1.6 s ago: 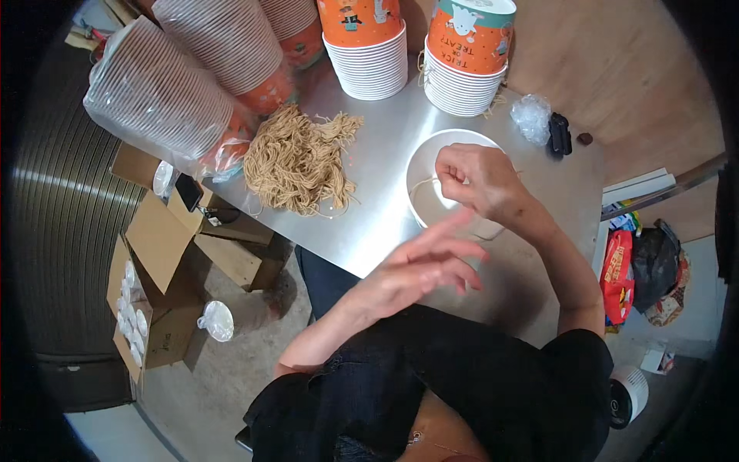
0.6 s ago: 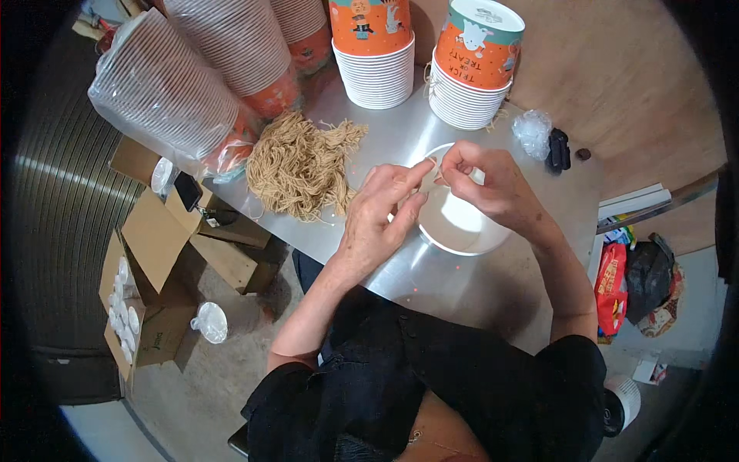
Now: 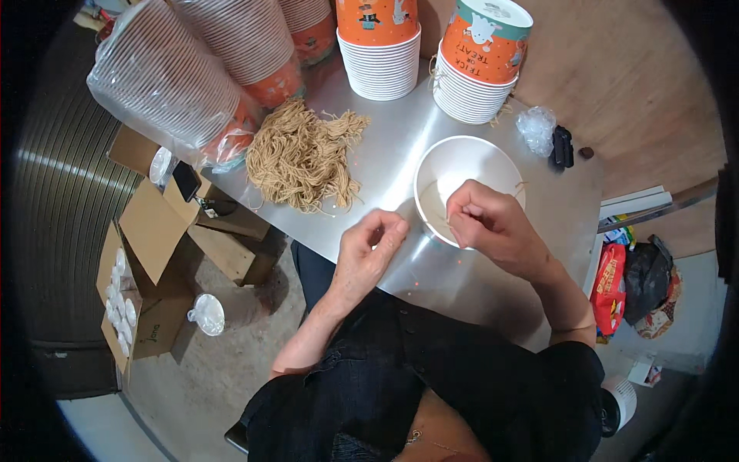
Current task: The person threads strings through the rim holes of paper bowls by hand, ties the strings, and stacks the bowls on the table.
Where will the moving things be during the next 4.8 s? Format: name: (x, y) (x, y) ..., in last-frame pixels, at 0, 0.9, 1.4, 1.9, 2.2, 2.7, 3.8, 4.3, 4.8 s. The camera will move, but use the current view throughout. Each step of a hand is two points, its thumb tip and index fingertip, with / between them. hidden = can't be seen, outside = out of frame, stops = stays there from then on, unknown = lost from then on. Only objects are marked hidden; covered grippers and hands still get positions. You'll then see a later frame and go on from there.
orange Halloween paper bowl: (468, 188) (479, 245) (475, 254) (482, 259) (477, 258) (472, 259) (471, 264) (465, 271) (461, 271)
piece of twine string: (440, 208) (423, 256) (432, 246) (452, 262) (444, 248) (442, 249) (440, 250) (437, 266) (438, 267)
left hand: (399, 225)/(405, 227) (414, 212)/(416, 232) (409, 207)/(413, 215) (424, 231)/(429, 229) (412, 227)/(405, 224) (407, 224)/(401, 218) (413, 219)/(414, 223) (411, 218)/(416, 225) (411, 212)/(419, 221)
right hand: (457, 226)/(454, 224) (436, 280)/(438, 270) (470, 230)/(468, 225) (417, 193)/(419, 189) (420, 212)/(420, 208) (417, 221)/(419, 225) (424, 196)/(422, 197) (433, 232)/(423, 222) (436, 235)/(427, 222)

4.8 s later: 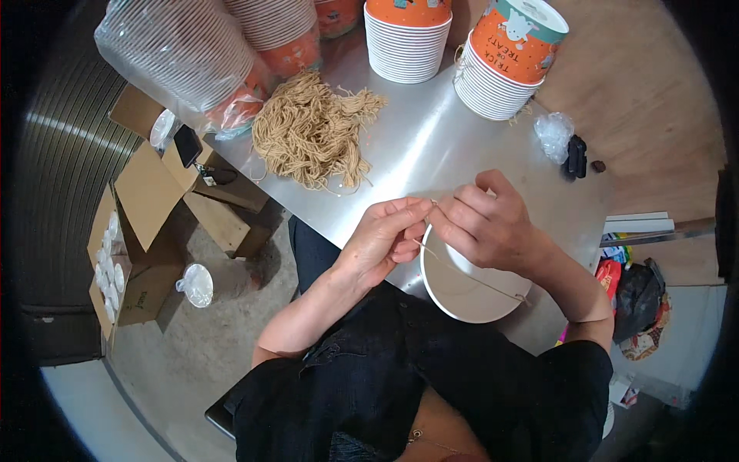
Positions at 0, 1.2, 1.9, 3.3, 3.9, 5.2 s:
piece of twine string: (446, 262) (446, 260) (446, 259) (443, 247) (439, 255) (443, 247)
left hand: (423, 201)/(430, 211) (425, 207)/(436, 206) (427, 207)/(432, 206) (417, 202)/(421, 204) (427, 209)/(426, 203) (418, 183)/(418, 160)
right hand: (447, 229)/(440, 214) (441, 205)/(447, 197) (444, 206)/(450, 201) (463, 194)/(464, 193) (456, 197)/(457, 192) (445, 206)/(438, 200)

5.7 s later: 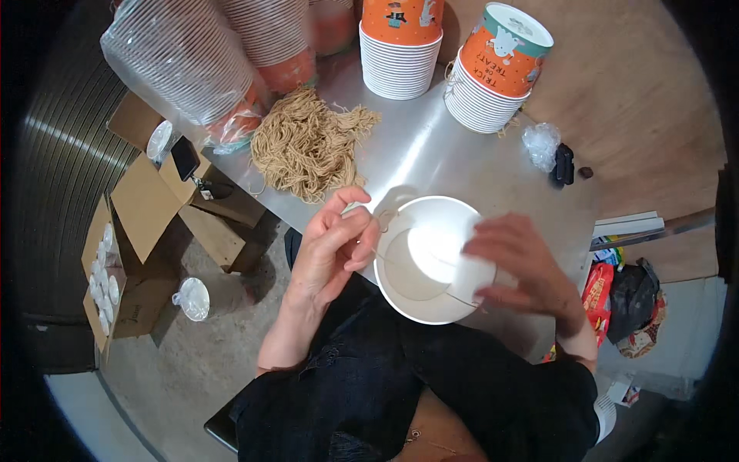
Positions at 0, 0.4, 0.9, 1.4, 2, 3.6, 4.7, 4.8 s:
orange Halloween paper bowl: (434, 260) (456, 227) (475, 48) (512, 36) (518, 50) (510, 43) stops
orange Halloween paper bowl: (402, 18) (402, 18) (402, 18) (402, 18) (402, 18) (402, 18) outside outside
piece of twine string: (398, 252) (414, 238) hidden hidden hidden hidden hidden hidden
left hand: (359, 213)/(364, 196) (352, 239)/(357, 229) (367, 234)/(377, 230) (375, 236)/(382, 236) (320, 260)/(262, 187) (88, 377)/(40, 312) (217, 138)/(226, 129) (232, 136)/(241, 128)
right hand: (480, 284)/(470, 254) (499, 258)/(498, 248) (550, 45)/(542, 45) (553, 70)/(553, 71) (532, 81)/(540, 46) (672, 304)/(692, 308) outside outside

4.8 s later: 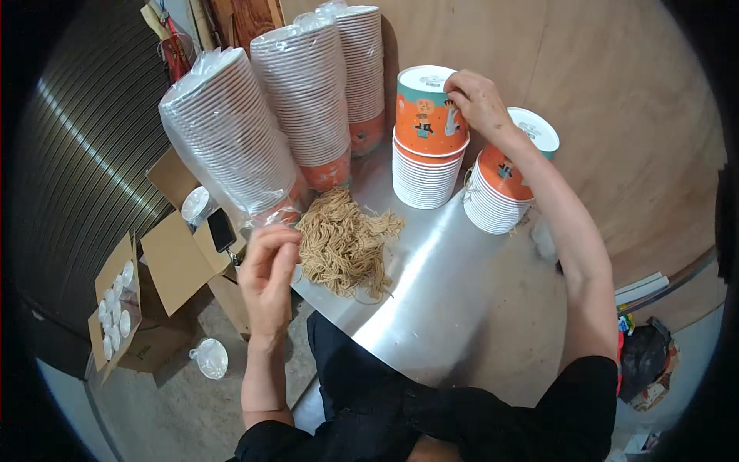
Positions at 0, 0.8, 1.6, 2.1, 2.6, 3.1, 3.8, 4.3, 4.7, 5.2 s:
orange Halloween paper bowl: (431, 110) (437, 250) (483, 274) (482, 288) stops
piece of twine string: hidden hidden hidden hidden hidden (402, 301) (432, 303) (439, 349) (425, 341) (424, 336)
left hand: (289, 246)/(297, 241) (431, 307)/(432, 292) (389, 290)/(386, 273) (346, 219)/(344, 213) (350, 216)/(346, 214) (403, 307)/(404, 306) (389, 290)/(390, 266) (340, 254)/(345, 234) (424, 331)/(435, 299) (377, 322)/(390, 302)
right hand: (455, 87)/(452, 82) (486, 286)/(482, 279) (488, 325)/(490, 322) (481, 337)/(480, 331) (478, 337)/(478, 331) (464, 339)/(468, 319) (484, 326)/(482, 327) (486, 367)/(486, 366) (465, 329)/(460, 321) (476, 322)/(473, 314)

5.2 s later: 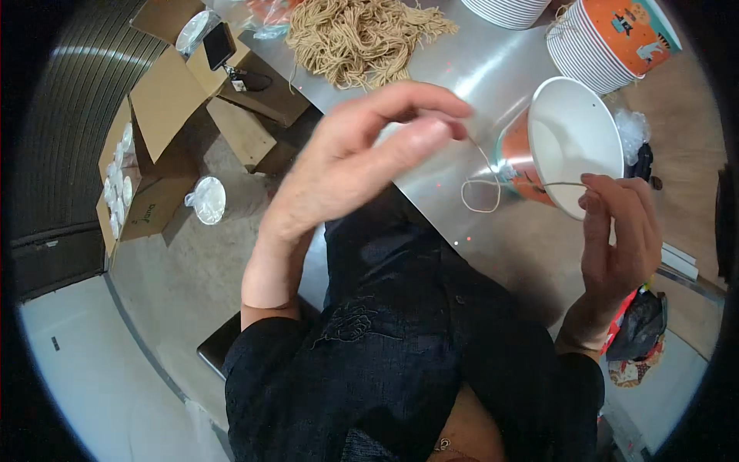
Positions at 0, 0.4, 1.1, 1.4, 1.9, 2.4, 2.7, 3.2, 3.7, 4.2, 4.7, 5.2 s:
left hand: (444, 136)/(459, 111) (321, 137)/(345, 141) (409, 249)/(415, 231) (404, 281)/(430, 266) (371, 225)/(405, 225) (361, 220)/(395, 212) (355, 219)/(397, 207) (330, 228)/(379, 208) outside outside outside (513, 276)/(526, 222)
right hand: (580, 191)/(587, 177) (595, 191)/(594, 181) (597, 199)/(595, 189) (589, 207)/(586, 197) (588, 206)/(583, 196) (596, 207)/(590, 195) (594, 204)/(587, 195) (596, 208)/(590, 199) (592, 213)/(586, 203) (588, 211)/(585, 200) (564, 210)/(559, 203) (505, 259)/(516, 250)

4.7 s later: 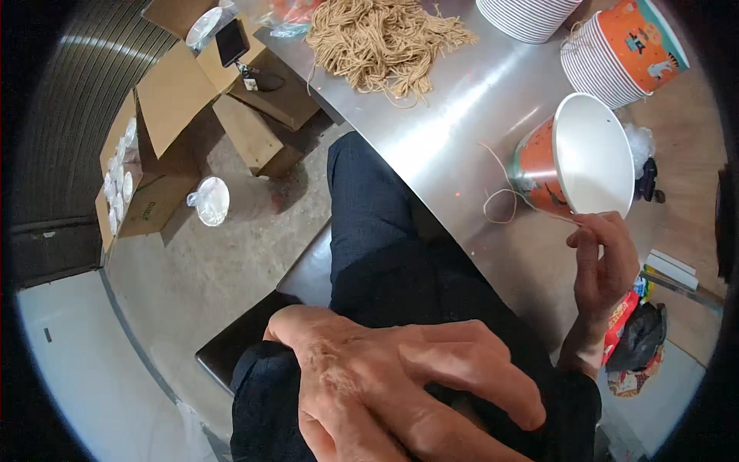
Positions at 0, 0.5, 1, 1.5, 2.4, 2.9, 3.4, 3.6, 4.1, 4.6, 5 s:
piece of twine string: (514, 193) (514, 203) (535, 215) (553, 225) (537, 218) (551, 202) (553, 198) (552, 198) (520, 171) (525, 218) (535, 208)
left hand: outside (534, 287)/(548, 235) (535, 217)/(529, 220) (548, 225)/(541, 232) (535, 234)/(530, 233) (545, 206)/(540, 207) (550, 200)/(544, 207) (548, 199)/(546, 204) (541, 202)/(543, 198) (542, 199)/(554, 186) (537, 198)/(549, 184)
right hand: (582, 224)/(579, 217) (526, 271)/(537, 262) (584, 234)/(593, 224) (566, 239)/(573, 230) (575, 240)/(591, 235) (577, 213)/(584, 201) (577, 211)/(583, 200) (575, 211)/(582, 200) (558, 224)/(568, 208) (563, 225)/(567, 207) (563, 198)/(560, 194)

